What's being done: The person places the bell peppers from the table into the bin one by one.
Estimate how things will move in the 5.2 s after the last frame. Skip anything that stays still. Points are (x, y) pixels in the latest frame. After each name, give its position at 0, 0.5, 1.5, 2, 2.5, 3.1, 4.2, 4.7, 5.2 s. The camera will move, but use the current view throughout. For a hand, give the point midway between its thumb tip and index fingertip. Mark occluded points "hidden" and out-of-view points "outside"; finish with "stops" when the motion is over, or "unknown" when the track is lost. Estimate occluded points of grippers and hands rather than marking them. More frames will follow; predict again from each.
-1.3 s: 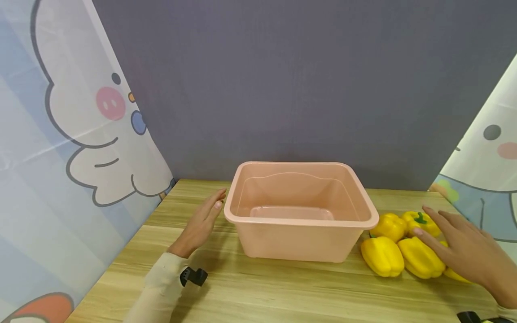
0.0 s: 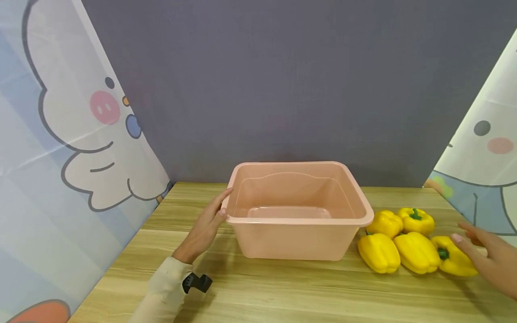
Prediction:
yellow bell pepper: (455, 257) (455, 257) (454, 256) (455, 253) (457, 246) (453, 240) (447, 233) (444, 231) (435, 224)

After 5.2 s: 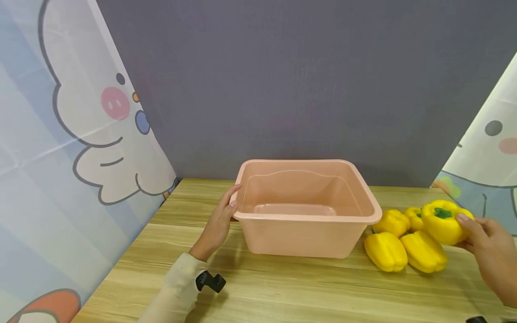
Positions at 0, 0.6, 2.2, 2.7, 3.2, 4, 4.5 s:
yellow bell pepper: (447, 222) (427, 203) hidden hidden (398, 188) (390, 188) (384, 189)
right hand: (469, 226) (449, 206) unknown

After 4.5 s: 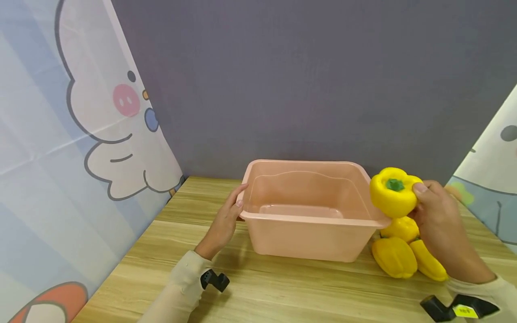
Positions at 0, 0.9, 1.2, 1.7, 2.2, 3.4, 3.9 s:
yellow bell pepper: (394, 192) (383, 189) (378, 185) (372, 181) (367, 179) (339, 173) hidden
right hand: (419, 190) (404, 181) (398, 177) (388, 171) (379, 169) (341, 163) unknown

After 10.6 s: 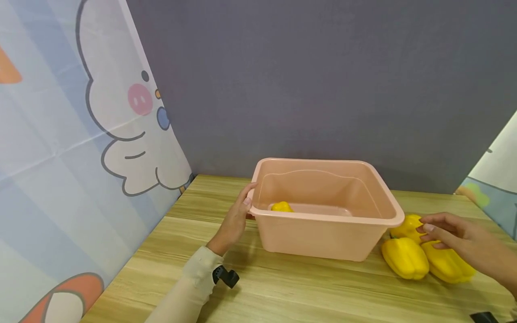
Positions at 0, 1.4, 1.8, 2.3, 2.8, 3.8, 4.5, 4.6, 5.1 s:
yellow bell pepper: (405, 258) (405, 258) (403, 256) (403, 255) (401, 253) (401, 249) (404, 245) (405, 244) (411, 241)
right hand: (432, 228) (413, 250) (410, 255) (405, 260) (401, 260) (403, 253) (411, 246) (412, 245) (419, 241)

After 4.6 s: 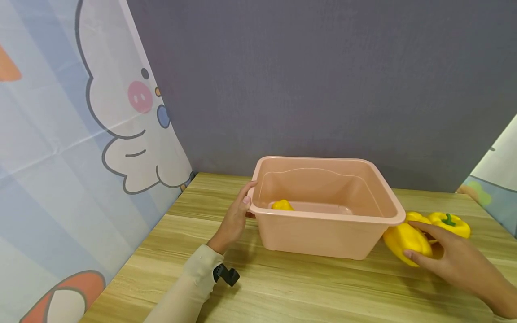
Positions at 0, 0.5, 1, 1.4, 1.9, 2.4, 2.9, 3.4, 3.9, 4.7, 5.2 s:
yellow bell pepper: (407, 243) (413, 240) (420, 238) (424, 235) (429, 231) (431, 220) (429, 210) (430, 198) (419, 188) (404, 170) (398, 167)
right hand: (414, 244) (421, 241) (430, 237) (435, 234) (439, 230) (441, 216) (440, 204) (443, 191) (435, 181) (419, 161) (411, 157)

